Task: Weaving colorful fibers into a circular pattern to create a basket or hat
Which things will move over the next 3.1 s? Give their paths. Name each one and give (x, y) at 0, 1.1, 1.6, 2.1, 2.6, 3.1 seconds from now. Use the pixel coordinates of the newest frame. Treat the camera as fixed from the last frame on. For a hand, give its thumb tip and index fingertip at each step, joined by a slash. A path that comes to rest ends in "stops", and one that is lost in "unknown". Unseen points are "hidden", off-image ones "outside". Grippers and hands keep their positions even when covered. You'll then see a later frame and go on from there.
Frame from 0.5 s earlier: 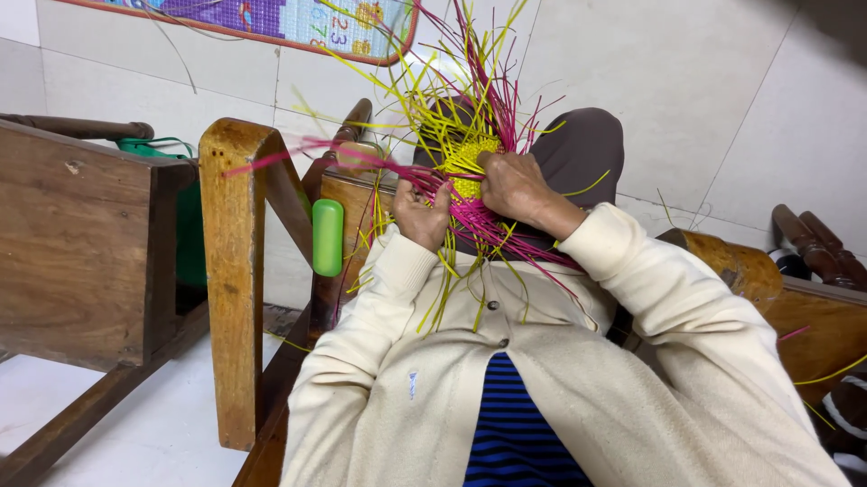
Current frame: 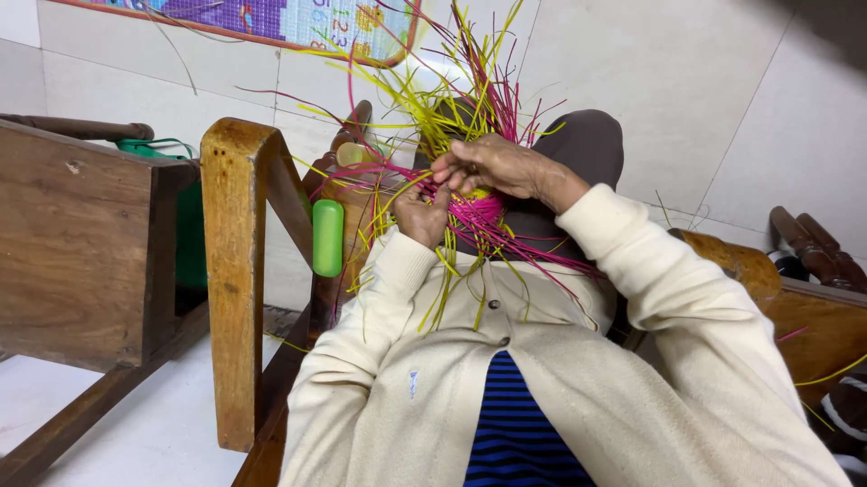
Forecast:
left hand: (451, 187)/(450, 183) (445, 185)/(445, 180) (443, 180)/(446, 182) (444, 186)/(442, 183) (445, 181)/(445, 174) (432, 183)/(412, 185)
right hand: (449, 141)/(438, 168) (451, 182)/(447, 178) (450, 185)/(453, 184) (423, 268)/(412, 274) (450, 186)/(439, 170) (465, 185)/(441, 173)

